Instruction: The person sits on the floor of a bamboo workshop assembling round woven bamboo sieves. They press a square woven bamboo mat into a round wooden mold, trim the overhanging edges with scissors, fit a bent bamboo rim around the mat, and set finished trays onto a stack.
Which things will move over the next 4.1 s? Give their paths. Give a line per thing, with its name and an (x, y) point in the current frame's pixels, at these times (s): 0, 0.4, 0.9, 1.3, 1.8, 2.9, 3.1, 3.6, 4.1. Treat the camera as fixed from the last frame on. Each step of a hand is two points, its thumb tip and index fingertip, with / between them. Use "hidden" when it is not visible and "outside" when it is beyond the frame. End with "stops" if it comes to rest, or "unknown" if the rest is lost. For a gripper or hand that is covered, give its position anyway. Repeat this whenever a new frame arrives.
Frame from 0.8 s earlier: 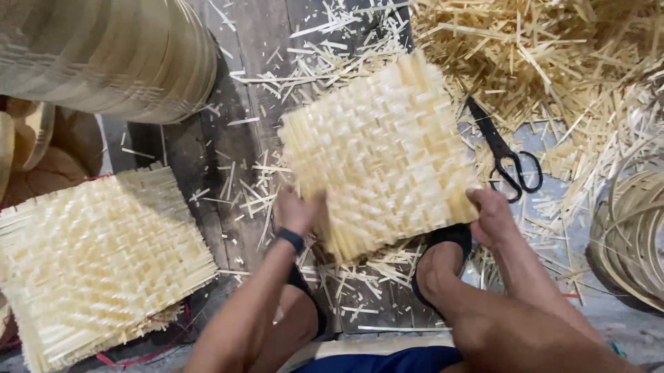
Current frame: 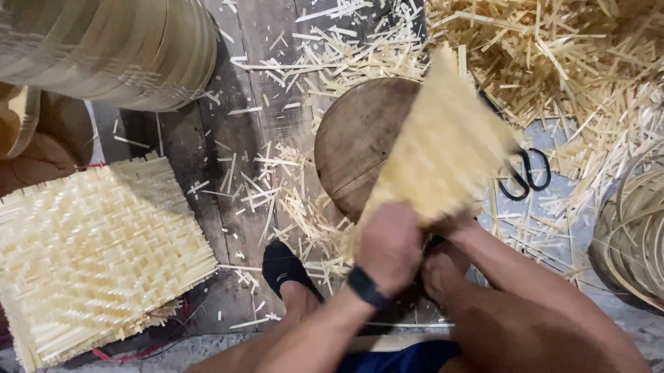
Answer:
square woven bamboo mat: (436, 150) (383, 147) (390, 149) stops
round bamboo rim hoop: hidden hidden hidden outside outside (391, 147) stops
left hand: (405, 222)/(404, 216) (316, 167)/(306, 160) (320, 167)/(306, 160) (317, 168)/(279, 151) (452, 127)/(483, 132) (288, 134)/(299, 144) (308, 144)/(302, 136) (316, 156)/(309, 150) (316, 158)/(311, 154)
right hand: (398, 203)/(394, 169) (391, 197)/(394, 160) (621, 222)/(657, 209) outside outside (494, 106)/(493, 110) (470, 132)/(475, 116) (466, 129)/(470, 119) (464, 126)/(471, 121)

